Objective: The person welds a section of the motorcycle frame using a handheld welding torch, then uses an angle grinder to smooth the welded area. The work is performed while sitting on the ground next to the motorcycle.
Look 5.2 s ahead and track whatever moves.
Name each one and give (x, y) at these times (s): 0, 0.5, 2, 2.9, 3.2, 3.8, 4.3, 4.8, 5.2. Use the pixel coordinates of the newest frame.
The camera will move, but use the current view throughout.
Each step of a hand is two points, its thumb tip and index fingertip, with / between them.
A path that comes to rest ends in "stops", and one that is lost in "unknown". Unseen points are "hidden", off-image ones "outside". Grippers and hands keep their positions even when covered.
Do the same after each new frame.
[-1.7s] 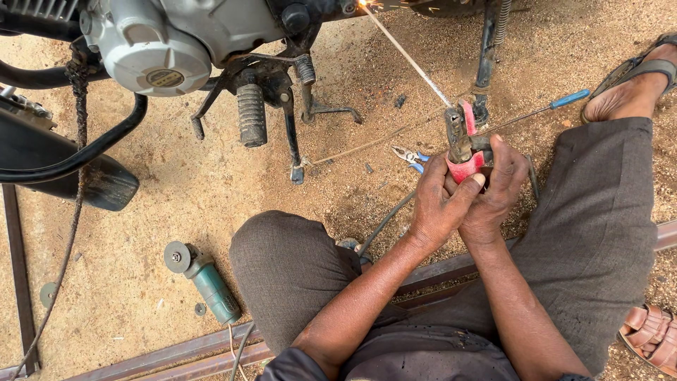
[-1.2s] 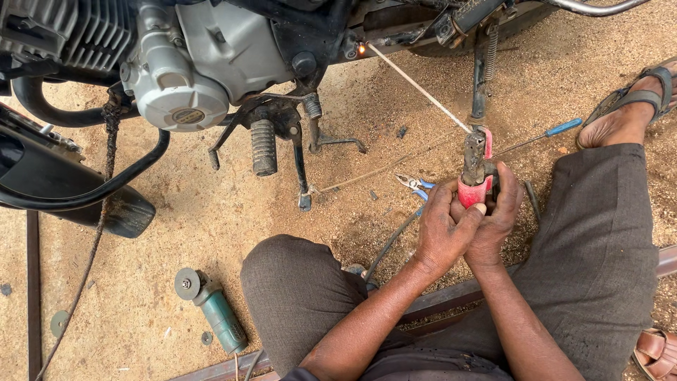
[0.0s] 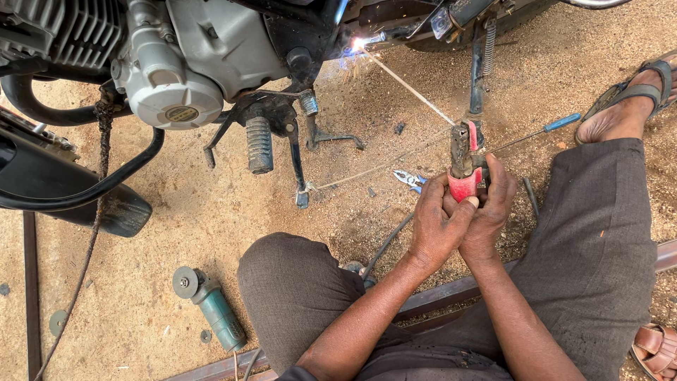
red-handled welding electrode holder: (463, 180) (463, 179) (468, 182) (463, 174) (461, 172) (458, 177) (480, 195) (471, 203) (462, 200)
left hand: (473, 204)/(456, 175) (473, 204)/(454, 174) (476, 199)/(457, 166) (472, 200)/(448, 167) (469, 199)/(448, 165) (468, 204)/(446, 171) (446, 186)/(432, 159) (351, 121)/(325, 99) (382, 165)/(365, 149)
right hand: (442, 188)/(488, 159) (440, 188)/(487, 159) (451, 181)/(498, 153) (447, 181)/(494, 157) (449, 176)/(490, 150) (445, 180)/(484, 154) (459, 195)/(509, 168) (457, 212)/(501, 178) (449, 203)/(470, 183)

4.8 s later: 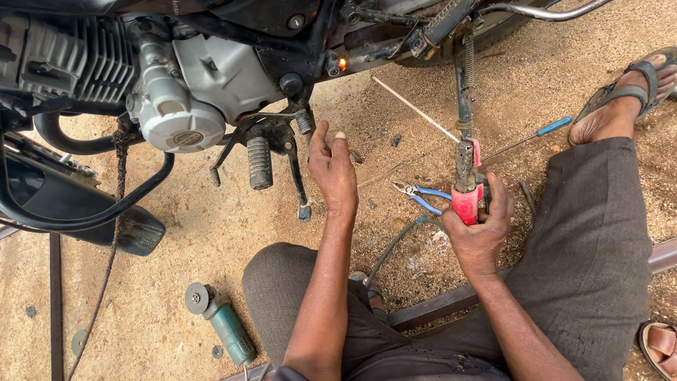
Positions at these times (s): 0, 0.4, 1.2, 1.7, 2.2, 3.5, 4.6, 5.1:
red-handled welding electrode holder: (465, 198) (458, 196) (442, 179) stops
left hand: (340, 126)/(316, 107) (377, 167)/(361, 152) (438, 194)/(427, 184) (436, 194)/(427, 184) (438, 196)/(429, 186) (438, 195)/(428, 187) (425, 188)/(425, 189) (422, 184)/(426, 191)
right hand: (452, 208)/(492, 171) (444, 199)/(466, 179) (433, 178)/(434, 175) stops

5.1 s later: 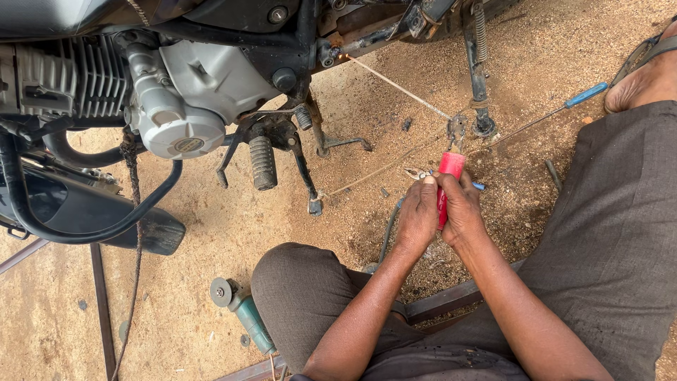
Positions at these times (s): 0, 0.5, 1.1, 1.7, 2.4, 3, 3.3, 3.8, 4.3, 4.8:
red-handled welding electrode holder: (449, 175) (444, 170) (445, 171) (446, 171) (455, 171) (475, 186) (520, 162) (379, 251) outside (231, 372)
left hand: (427, 179)/(433, 184) (425, 179)/(425, 175) (428, 180)/(429, 178) (430, 178)/(428, 175) (434, 177)/(434, 174) (455, 166)/(448, 157) (453, 168)/(457, 155) (445, 164)/(447, 161) (275, 348)/(254, 303) (281, 360)/(281, 356)
right hand: (437, 175)/(441, 168) (433, 170)/(434, 166) (437, 171)/(436, 169) (437, 172)/(437, 169) (446, 171)/(449, 166) (475, 171)/(477, 170) (527, 149)/(537, 145) (353, 152)/(369, 122) (189, 328)/(204, 235) outside/(223, 358)

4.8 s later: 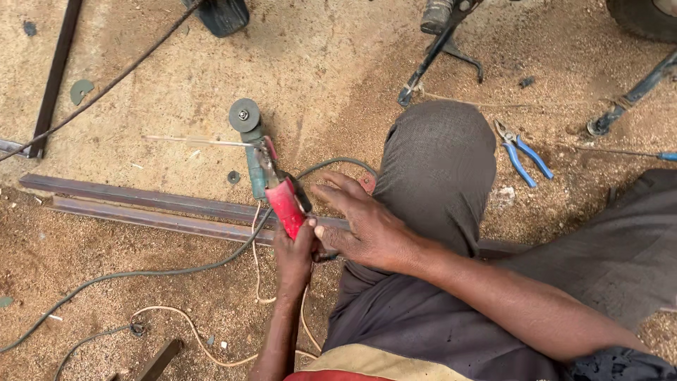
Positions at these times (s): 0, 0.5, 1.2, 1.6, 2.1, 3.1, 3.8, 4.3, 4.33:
red-handled welding electrode holder: (285, 203) (232, 228) (249, 247) stops
teal angle grinder: (254, 155) (254, 155) (254, 155) (280, 161) (266, 164) outside outside outside outside
left hand: (310, 225)/(304, 223) (241, 229)/(244, 234) (322, 196)/(310, 183) (306, 187)/(272, 180) (280, 187)/(279, 192) (623, 289)/(640, 175) (614, 216)/(620, 189) (562, 167)/(557, 144) (574, 157)/(563, 136)
right hand: (321, 235)/(315, 183) (511, 192)/(514, 162) outside outside outside outside outside (630, 122)/outside (619, 121)/outside

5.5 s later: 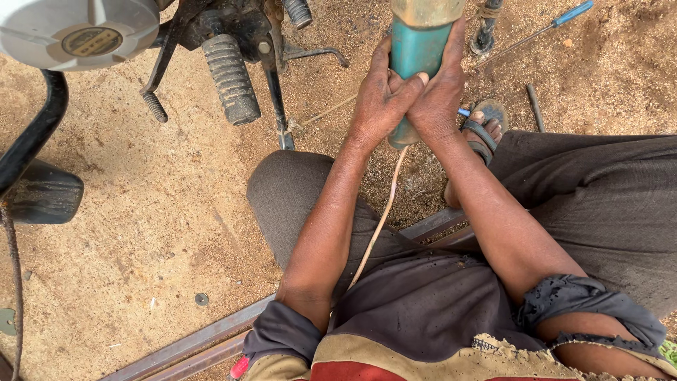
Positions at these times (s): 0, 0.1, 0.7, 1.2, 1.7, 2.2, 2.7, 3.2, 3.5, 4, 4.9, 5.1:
teal angle grinder: (418, 53) (414, 60) (424, 49) (438, 38) (439, 40) (438, 39) (431, 33) (430, 31) (433, 29) (442, 26) stops
left hand: (420, 78)/(388, 36) (420, 85)/(387, 42) (425, 81)/(394, 34) (439, 70)/(410, 23) (441, 70)/(411, 26) (438, 68)/(412, 25) (436, 67)/(414, 34) (437, 67)/(412, 32) (438, 70)/(415, 39) (448, 68)/(425, 37) (446, 67)/(424, 34) (449, 69)/(419, 32)
right hand: (390, 73)/(463, 30) (387, 79)/(458, 37) (388, 82)/(473, 21) (403, 68)/outside (405, 69)/(487, 5) (399, 67)/outside (409, 70)/outside (408, 70)/outside (407, 71)/outside (413, 67)/outside stops

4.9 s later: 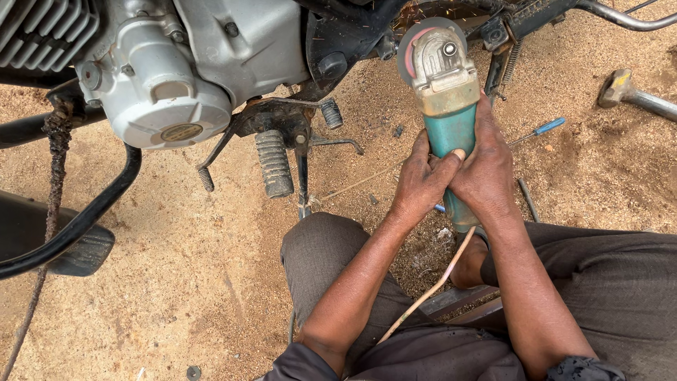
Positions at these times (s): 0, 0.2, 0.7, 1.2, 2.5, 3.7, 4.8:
teal angle grinder: (451, 127) (453, 129) (455, 133) (461, 122) (473, 108) (478, 120) (429, 167)
left hand: (458, 159)/(438, 131) (460, 161)/(434, 128) (462, 159)/(437, 127) (472, 154)/(452, 132) (488, 131)/(466, 121) (493, 144)/(469, 129) (430, 237)/(383, 182)
right hand: (432, 156)/(484, 95) (431, 159)/(486, 95) (432, 161)/(485, 97) (445, 157)/(495, 88) (460, 146)/(505, 65) (463, 159)/(516, 85) (420, 171)/(411, 161)

